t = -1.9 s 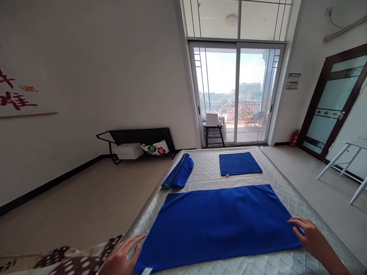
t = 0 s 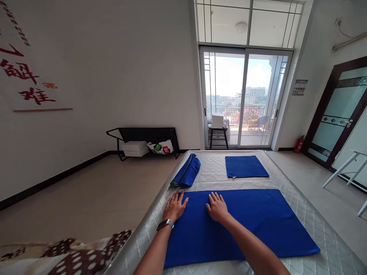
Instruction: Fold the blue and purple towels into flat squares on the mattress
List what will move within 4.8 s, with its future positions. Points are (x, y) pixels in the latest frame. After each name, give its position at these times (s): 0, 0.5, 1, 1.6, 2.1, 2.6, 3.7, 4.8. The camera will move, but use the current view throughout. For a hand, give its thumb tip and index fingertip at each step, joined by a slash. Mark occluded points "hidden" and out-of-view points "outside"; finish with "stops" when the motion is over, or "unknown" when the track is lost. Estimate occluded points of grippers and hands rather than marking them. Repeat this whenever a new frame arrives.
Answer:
left hand: (186, 199)/(183, 191) (184, 199)/(181, 191) (189, 195)/(188, 189) (206, 198)/(203, 190) (186, 197)/(180, 190) (185, 195)/(182, 190) (235, 202)/(234, 194) (231, 226)/(232, 215)
right hand: (206, 203)/(208, 193) (261, 193)/(264, 186) (269, 193)/(272, 187) (269, 192)/(272, 187) (270, 192)/(271, 186) (214, 202)/(216, 193) (266, 194)/(270, 188) (228, 218)/(228, 206)

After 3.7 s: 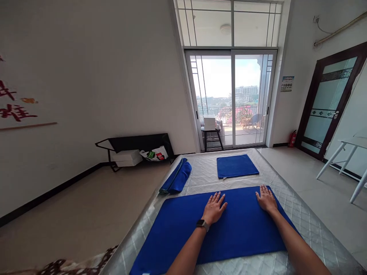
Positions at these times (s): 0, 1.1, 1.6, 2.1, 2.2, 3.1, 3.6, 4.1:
left hand: (226, 203)/(225, 195) (222, 226)/(223, 215) (146, 265)/(162, 246) (176, 230)/(179, 214) (193, 218)/(196, 206) (170, 215)/(168, 206) (171, 214)/(168, 205) (207, 203)/(206, 196)
right hand: (256, 191)/(260, 185) (218, 219)/(218, 207) (270, 223)/(270, 211) (262, 215)/(260, 204) (248, 213)/(247, 201) (264, 200)/(266, 192) (220, 199)/(220, 191) (244, 194)/(244, 187)

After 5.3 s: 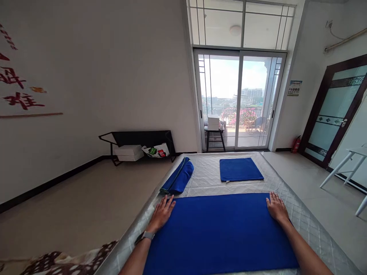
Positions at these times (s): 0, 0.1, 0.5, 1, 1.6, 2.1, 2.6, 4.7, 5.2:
blue towel with white tag: (224, 231) (224, 231) (224, 231) (224, 231) (224, 231) (224, 231) (224, 231) (186, 236) (181, 236)
left hand: (173, 203)/(173, 196) (176, 207)/(177, 199) (167, 238)/(169, 221) (175, 228)/(175, 216) (166, 237)/(172, 228) (213, 236)/(214, 224) (303, 270)/(296, 257) unknown

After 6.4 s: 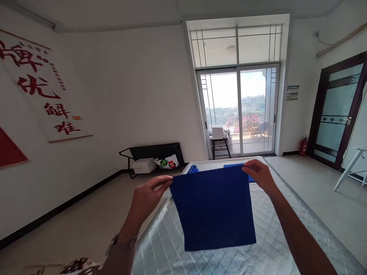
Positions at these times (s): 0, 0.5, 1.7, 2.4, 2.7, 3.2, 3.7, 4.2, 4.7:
blue towel with white tag: (215, 208) (220, 199) (223, 222) stops
left hand: (173, 178)/(172, 178) (183, 177)/(181, 178) (192, 247)/(195, 247) (189, 249)/(196, 249) (187, 248)/(193, 246) (241, 209)/(242, 202) (211, 203)/(209, 196) (233, 201)/(231, 194) (215, 204)/(211, 198)
right hand: (242, 167)/(243, 165) (256, 173)/(251, 176) (226, 217)/(223, 210) (244, 206)/(243, 198) (240, 200)/(243, 193) (242, 201)/(244, 193) unknown

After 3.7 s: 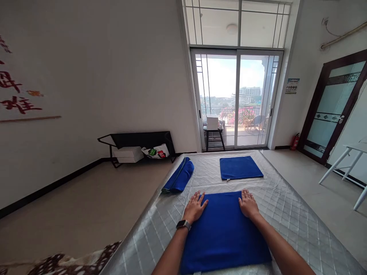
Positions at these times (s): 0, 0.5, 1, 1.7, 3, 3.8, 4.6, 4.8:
left hand: (206, 200)/(204, 192) (231, 198)/(229, 190) (211, 200)/(206, 194) (212, 197)/(209, 191) (223, 216)/(218, 203) (200, 230)/(192, 217) (232, 246)/(228, 225) (203, 251)/(198, 232)

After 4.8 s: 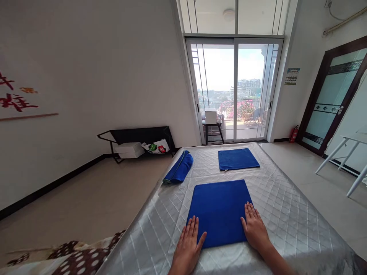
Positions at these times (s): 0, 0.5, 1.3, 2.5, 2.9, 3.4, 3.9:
left hand: (203, 233)/(198, 217) (198, 230)/(195, 216) (210, 205)/(206, 194) (237, 191)/(234, 184) (207, 190)/(202, 184) (205, 190)/(199, 184) (239, 194)/(236, 185)
right hand: (241, 216)/(244, 203) (241, 209)/(243, 197) (240, 204)/(242, 194) (235, 187)/(238, 179) (235, 186)/(238, 179) (235, 188)/(239, 181) (236, 189)/(238, 181)

